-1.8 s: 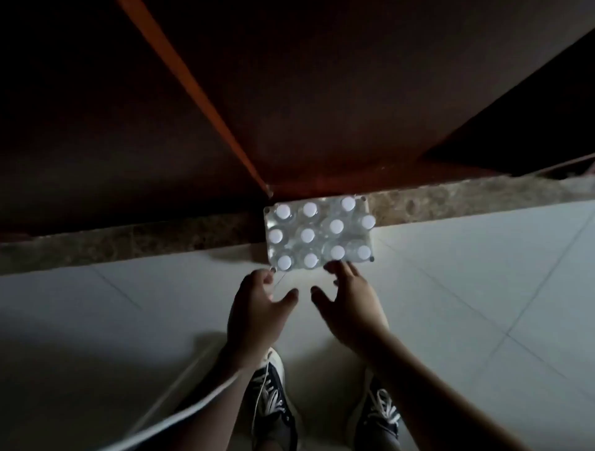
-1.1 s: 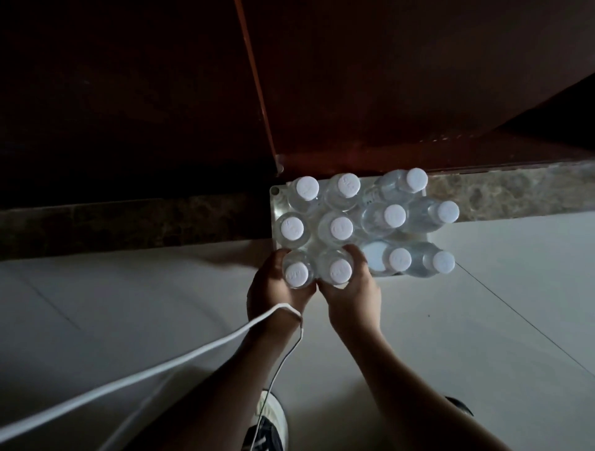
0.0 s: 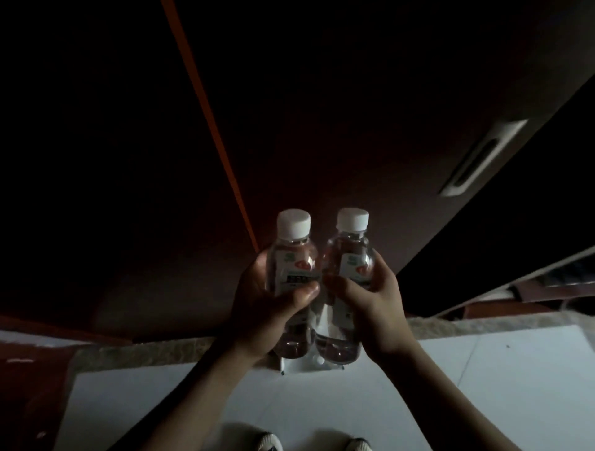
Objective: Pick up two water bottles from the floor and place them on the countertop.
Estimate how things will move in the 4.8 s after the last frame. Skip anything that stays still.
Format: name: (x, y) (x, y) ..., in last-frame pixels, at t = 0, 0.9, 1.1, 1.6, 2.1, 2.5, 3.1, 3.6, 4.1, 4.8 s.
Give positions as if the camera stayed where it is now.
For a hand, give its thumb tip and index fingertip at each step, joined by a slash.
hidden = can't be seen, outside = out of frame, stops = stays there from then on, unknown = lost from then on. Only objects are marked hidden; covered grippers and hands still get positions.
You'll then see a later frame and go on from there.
clear water bottle with white cap: (294, 284) hidden hidden hidden hidden hidden hidden hidden hidden outside
clear water bottle with white cap: (345, 286) hidden hidden hidden hidden hidden hidden hidden hidden outside

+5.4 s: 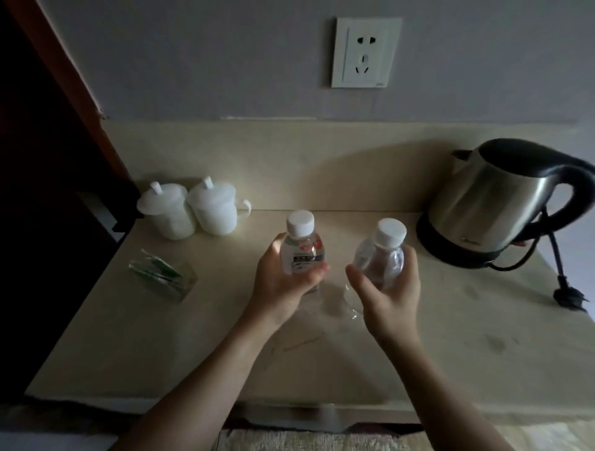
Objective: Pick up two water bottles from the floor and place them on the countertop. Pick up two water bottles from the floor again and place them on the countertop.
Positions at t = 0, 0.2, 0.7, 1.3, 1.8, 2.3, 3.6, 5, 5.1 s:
clear water bottle with white cap: (302, 255) (310, 263) (305, 268) (300, 260) (308, 232) (317, 194) (319, 183) hidden hidden
clear water bottle with white cap: (377, 266) (374, 272) (373, 276) (372, 263) (366, 232) (353, 196) (352, 185) hidden hidden
left hand: (327, 266)/(314, 250) (334, 280)/(318, 258) (320, 311)/(301, 279) (322, 302)/(307, 277) (316, 272)/(305, 242) (319, 228)/(312, 201) (328, 224)/(302, 198) unknown
right hand: (351, 271)/(372, 247) (351, 275)/(373, 249) (354, 315)/(365, 287) (353, 305)/(369, 279) (342, 266)/(365, 247) (334, 228)/(353, 222) (336, 218)/(359, 208) unknown

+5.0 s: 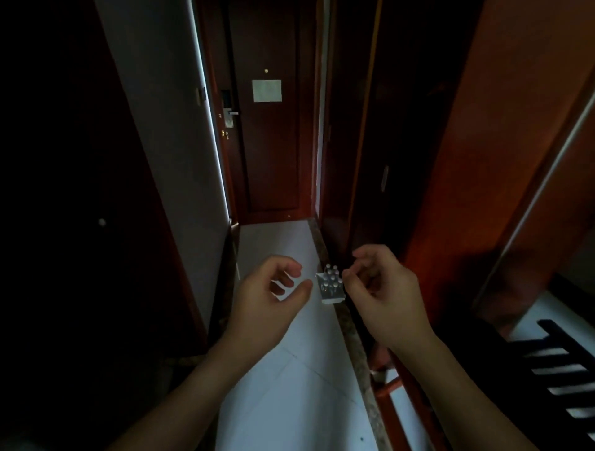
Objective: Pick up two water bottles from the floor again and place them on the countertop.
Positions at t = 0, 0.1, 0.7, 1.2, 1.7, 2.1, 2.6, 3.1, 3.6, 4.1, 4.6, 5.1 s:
clear water bottle with white cap: hidden hidden hidden (325, 285) (325, 285) (325, 285) (325, 285) (325, 285) (325, 285) (334, 246) (345, 161) (346, 117)
clear water bottle with white cap: hidden hidden hidden (327, 283) (327, 283) (327, 283) (327, 283) (327, 283) (325, 290) (336, 251) (351, 168) (350, 128)
left hand: (306, 284)/(303, 275) (310, 246)/(307, 239) (279, 167)/(277, 168) (287, 147)/(288, 142) (307, 133)/(306, 131) (321, 147)/(323, 143) (331, 194)/(333, 191) (321, 266)/(326, 265) (324, 285)/(330, 282) (332, 245)/(337, 245) (345, 159)/(350, 158) (345, 112)/(352, 114)
right hand: (344, 273)/(349, 254) (346, 239)/(349, 225) (300, 170)/(301, 164) (302, 146)/(304, 144) (314, 131)/(315, 129) (330, 149)/(334, 152) (338, 205)/(340, 206) (324, 269)/(329, 272) (322, 287)/(329, 290) (332, 248)/(340, 251) (348, 162)/(360, 166) (348, 121)/(357, 122)

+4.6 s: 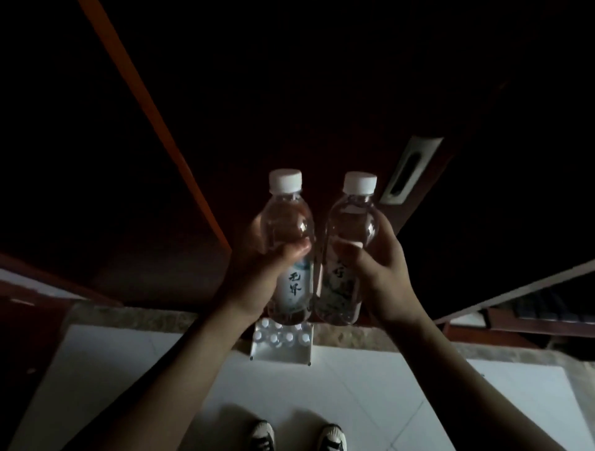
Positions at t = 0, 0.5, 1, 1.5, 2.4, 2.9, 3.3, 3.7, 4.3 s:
clear water bottle with white cap: (288, 247) outside hidden hidden hidden hidden hidden hidden outside
clear water bottle with white cap: (348, 248) outside hidden hidden hidden hidden hidden hidden outside
right hand: (337, 245)/(343, 209) outside unknown

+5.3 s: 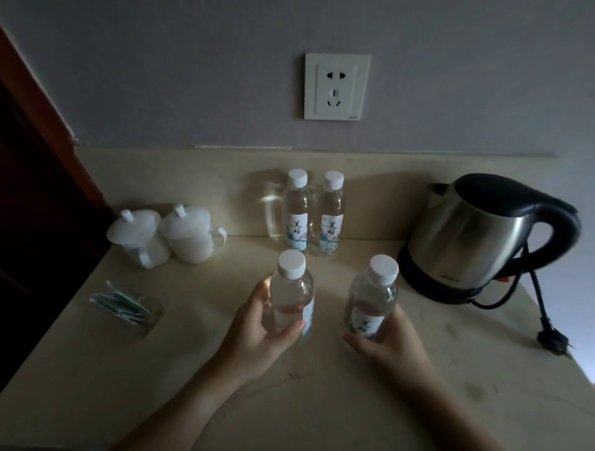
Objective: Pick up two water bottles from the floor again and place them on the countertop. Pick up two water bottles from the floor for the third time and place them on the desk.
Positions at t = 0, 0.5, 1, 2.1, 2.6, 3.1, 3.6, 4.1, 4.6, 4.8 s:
clear water bottle with white cap: (292, 298) (274, 247) (267, 232) (265, 214) (267, 214) (264, 222) hidden hidden hidden hidden
clear water bottle with white cap: (372, 300) (368, 243) (367, 225) (362, 213) (362, 214) (369, 213) hidden hidden hidden hidden
left hand: (302, 322)/(289, 285) (297, 273)/(273, 257) (285, 260)/(264, 247) (275, 246)/(264, 237) (276, 246)/(263, 235) (247, 251)/(233, 239) unknown
right hand: (345, 339)/(357, 297) (348, 277)/(364, 262) (349, 255)/(364, 238) (344, 243)/(360, 228) (345, 245)/(359, 228) (317, 245)/(339, 217) unknown

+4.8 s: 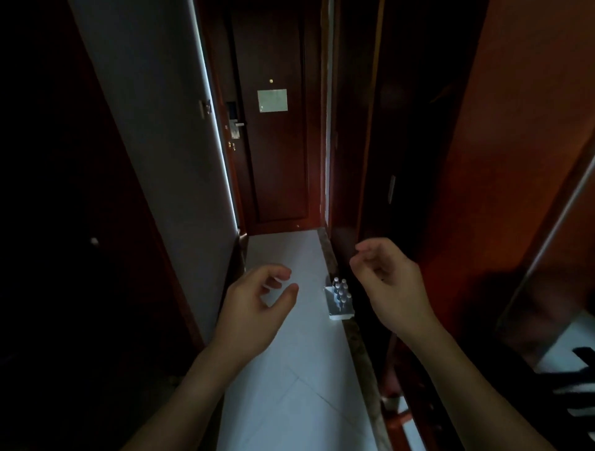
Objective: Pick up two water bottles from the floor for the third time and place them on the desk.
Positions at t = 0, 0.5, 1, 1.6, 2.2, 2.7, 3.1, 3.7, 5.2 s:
clear water bottle with white cap: hidden hidden hidden (340, 294) (340, 294) (340, 294) (340, 294) (339, 291) (354, 107)
clear water bottle with white cap: hidden hidden hidden (343, 301) (343, 301) (343, 301) (343, 301) (344, 299) (362, 111)
left hand: (295, 288)/(293, 279) (275, 192)/(273, 188) (283, 165)/(283, 158) (317, 179)/(317, 175) (334, 208)/(336, 209) (337, 252)/(339, 251) (339, 293)/(344, 290) (338, 293)/(343, 289) (358, 102)/(363, 102)
right hand: (351, 260)/(353, 251) (300, 183)/(300, 174) (297, 157)/(298, 152) (333, 179)/(334, 177) (348, 214)/(349, 211) (343, 254)/(346, 252) (338, 295)/(347, 297) (338, 296)/(346, 297) (358, 106)/(367, 104)

